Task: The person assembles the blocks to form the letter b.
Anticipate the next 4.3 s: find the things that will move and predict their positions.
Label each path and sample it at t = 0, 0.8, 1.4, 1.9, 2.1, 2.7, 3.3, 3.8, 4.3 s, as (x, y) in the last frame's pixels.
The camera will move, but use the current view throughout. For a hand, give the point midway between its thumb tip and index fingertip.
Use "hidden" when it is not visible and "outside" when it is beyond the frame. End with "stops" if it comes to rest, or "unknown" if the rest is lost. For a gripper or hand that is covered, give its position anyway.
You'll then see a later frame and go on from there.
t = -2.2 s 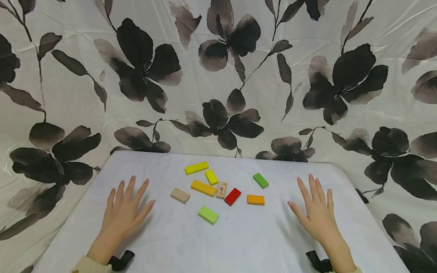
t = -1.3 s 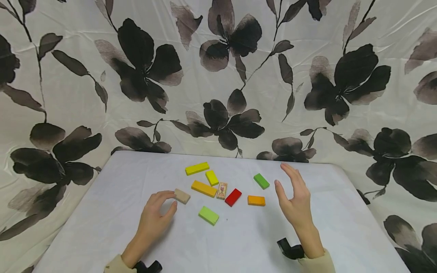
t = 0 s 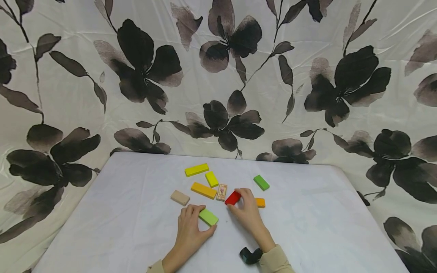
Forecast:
light green block: (208, 217) (208, 240) (201, 266) stops
red block: (233, 199) (232, 199) (231, 199) (231, 199) (229, 201) (222, 211) (213, 218) (206, 229) (204, 238)
left hand: (206, 215) (206, 238) (200, 264) stops
right hand: (224, 196) (224, 197) (223, 197) (223, 198) (221, 199) (214, 210) (204, 218) (197, 229) (197, 235)

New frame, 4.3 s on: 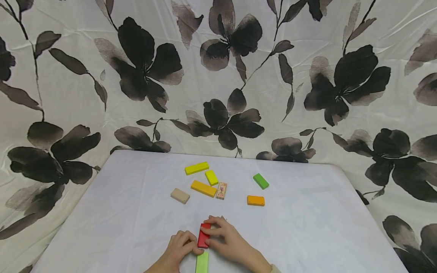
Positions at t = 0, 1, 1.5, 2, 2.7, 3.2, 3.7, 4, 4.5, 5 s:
long orange-yellow block: (203, 188) (203, 188) (203, 188) (203, 188) (203, 188) (200, 190) (201, 195) (203, 201) (203, 205) (205, 208)
left hand: (196, 262) (195, 262) (195, 261) (196, 262) (202, 254) (201, 256) (202, 262) stops
right hand: (197, 233) (197, 236) (197, 234) (207, 215) (204, 184) (198, 191) (198, 196) (197, 201) (194, 207) (196, 208)

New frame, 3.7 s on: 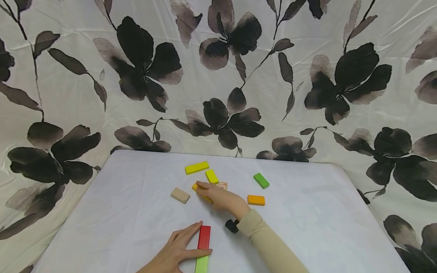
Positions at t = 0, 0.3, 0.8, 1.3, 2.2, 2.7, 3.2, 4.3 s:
long orange-yellow block: (201, 194) (203, 200) (203, 205) (205, 208) stops
left hand: (202, 261) (202, 261) (202, 261) (202, 261) (202, 260) (201, 261) (194, 247) (197, 248)
right hand: (198, 195) (197, 201) (194, 207) (196, 208) stops

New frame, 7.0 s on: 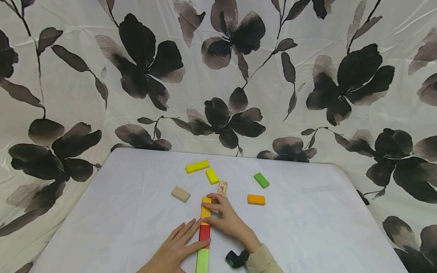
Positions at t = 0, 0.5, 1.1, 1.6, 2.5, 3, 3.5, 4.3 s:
long yellow block: (197, 167) (197, 167) (197, 167) (196, 166) (201, 181) (207, 184) stops
right hand: (196, 210) (198, 205) (194, 174) (184, 172) (196, 187) (203, 191) stops

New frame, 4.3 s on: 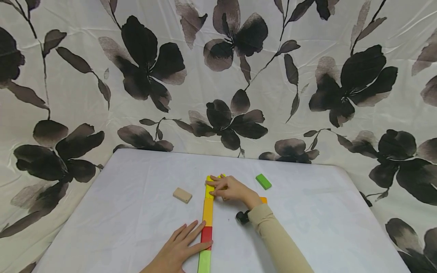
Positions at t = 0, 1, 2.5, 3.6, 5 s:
plain beige wooden block: (182, 195) (182, 195) (181, 196) (211, 171) (242, 190)
right hand: (205, 193) (206, 194) (173, 197) (204, 169) (233, 187)

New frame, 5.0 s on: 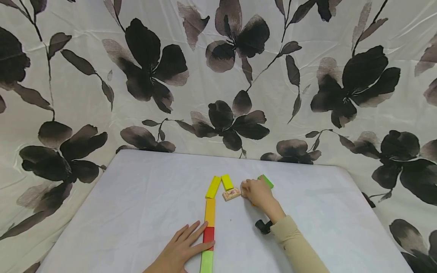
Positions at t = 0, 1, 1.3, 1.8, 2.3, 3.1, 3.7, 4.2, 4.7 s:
plain beige wooden block: (244, 190) (235, 213) (229, 221) (229, 226) stops
right hand: (235, 187) (227, 217) (223, 223) (218, 213) (206, 182) (203, 184) (202, 185) (203, 184) (212, 181)

